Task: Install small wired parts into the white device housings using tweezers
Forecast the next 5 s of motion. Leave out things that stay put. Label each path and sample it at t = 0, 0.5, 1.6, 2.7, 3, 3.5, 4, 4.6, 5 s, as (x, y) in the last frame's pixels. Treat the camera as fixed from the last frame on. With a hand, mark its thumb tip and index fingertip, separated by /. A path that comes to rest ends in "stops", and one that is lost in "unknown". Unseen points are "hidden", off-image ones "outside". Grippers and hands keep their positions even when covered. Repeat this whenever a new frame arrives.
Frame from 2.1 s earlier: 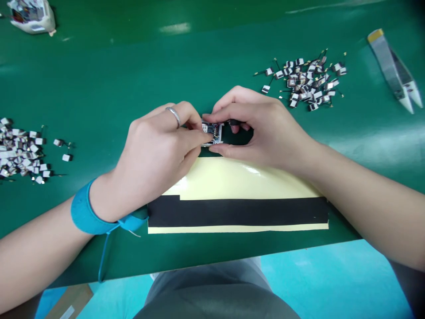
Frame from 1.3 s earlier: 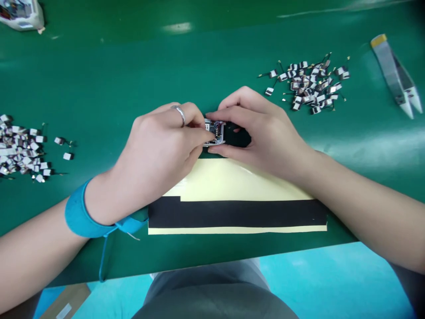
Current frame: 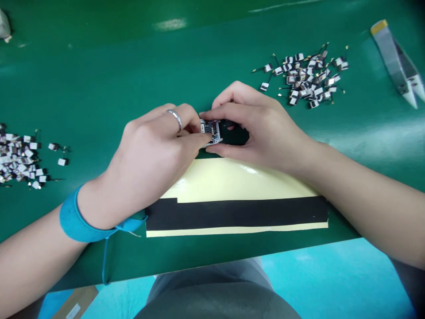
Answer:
white device housing with circuit board: (211, 132) (210, 132) (213, 131) (196, 117) (193, 118) (193, 120) (196, 134) (196, 129) (191, 125)
left hand: (205, 139)/(198, 142) (207, 139)/(198, 144) (194, 137)/(195, 147) (205, 157)/(209, 113) (181, 130)/(185, 16) (197, 140)/(184, 28) (203, 157)/(189, 48) (202, 153)/(167, 58) (203, 155)/(162, 73)
right hand: (209, 147)/(200, 125) (209, 149)/(199, 122) (221, 137)/(221, 131) (289, 43)/(296, 55) (212, 109)/(212, 108) (203, 107)/(207, 116) (193, 117)/(205, 128) (192, 105)/(191, 118) (185, 108)/(189, 114)

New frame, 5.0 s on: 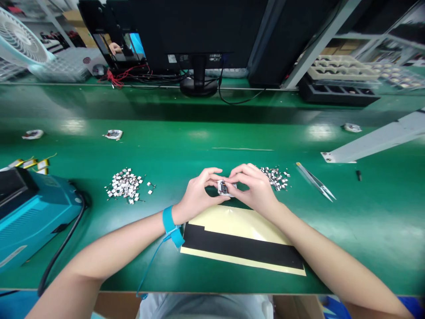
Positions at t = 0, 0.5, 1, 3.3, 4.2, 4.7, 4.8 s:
white device housing with circuit board: (225, 188) (222, 187) (225, 193) (190, 167) stops
white device housing with circuit board: (352, 128) (352, 128) (352, 128) (322, 125) (249, 190) (246, 193) (247, 194)
left hand: (230, 199)/(222, 173) (229, 199)/(219, 176) (229, 204)/(224, 178) (240, 170)/(246, 174) (232, 196)/(238, 197) (233, 202)/(234, 202) (232, 202)/(233, 202)
right hand: (226, 183)/(227, 185) (227, 186)/(227, 187) (227, 185)/(231, 189) (310, 128)/(312, 125) (235, 204)/(238, 190) (242, 198)/(239, 198) (245, 195)/(244, 196)

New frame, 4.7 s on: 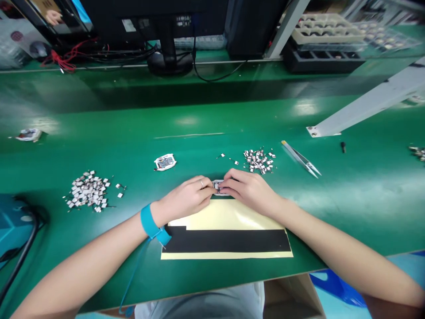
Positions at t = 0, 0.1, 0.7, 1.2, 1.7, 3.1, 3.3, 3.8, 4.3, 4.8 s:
left hand: (213, 195)/(216, 194) (212, 195)/(215, 194) (215, 188)/(219, 187) (215, 185)/(218, 185) (214, 184)/(216, 185) (213, 186)/(213, 191) stops
right hand: (223, 189)/(222, 189) (226, 186)/(226, 186) (220, 195)/(219, 181) (218, 191)/(215, 175) stops

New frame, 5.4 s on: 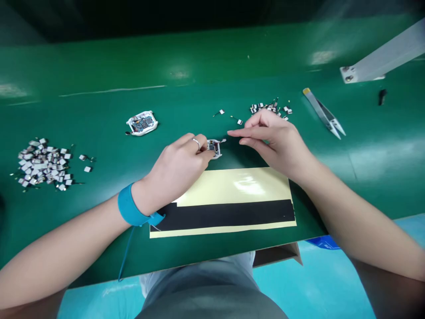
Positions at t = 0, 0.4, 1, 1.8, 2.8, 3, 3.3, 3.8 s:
white device housing with circuit board: (213, 148) (212, 149) (212, 148) (213, 150) (207, 152) (211, 152) (213, 154) (219, 164)
left hand: (212, 155)/(208, 156) (204, 156)/(208, 156) (202, 158)/(205, 158) (204, 155)/(206, 158) (214, 165)/(220, 126) (218, 166)/(219, 127) (220, 166)/(221, 132) (218, 172)/(222, 138)
right hand: (239, 141)/(229, 136) (243, 150)/(245, 146) (219, 155)/(227, 153) (218, 152)/(233, 157) (218, 157)/(217, 154) (226, 151)/(220, 150) (226, 152)/(226, 155) (220, 154)/(227, 160)

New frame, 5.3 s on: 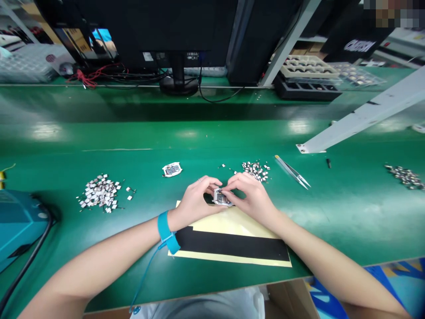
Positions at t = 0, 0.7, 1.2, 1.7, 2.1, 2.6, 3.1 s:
white device housing with circuit board: (222, 197) (221, 198) (219, 197) (219, 187) (219, 184) (223, 198) (225, 209)
metal tweezers with white tips: (292, 172) (292, 172) (292, 172) (292, 172) (294, 169) (334, 217) (338, 249)
left hand: (228, 207)/(222, 187) (227, 210)/(222, 188) (225, 210)/(223, 186) (223, 195)/(215, 175) (221, 193)/(221, 179) (231, 216)/(231, 178) (234, 238)/(209, 165)
right hand: (224, 191)/(225, 193) (221, 191)/(226, 195) (224, 196)/(219, 196) (257, 192)/(248, 185) (295, 174)/(301, 179) (279, 224)/(282, 211) unknown

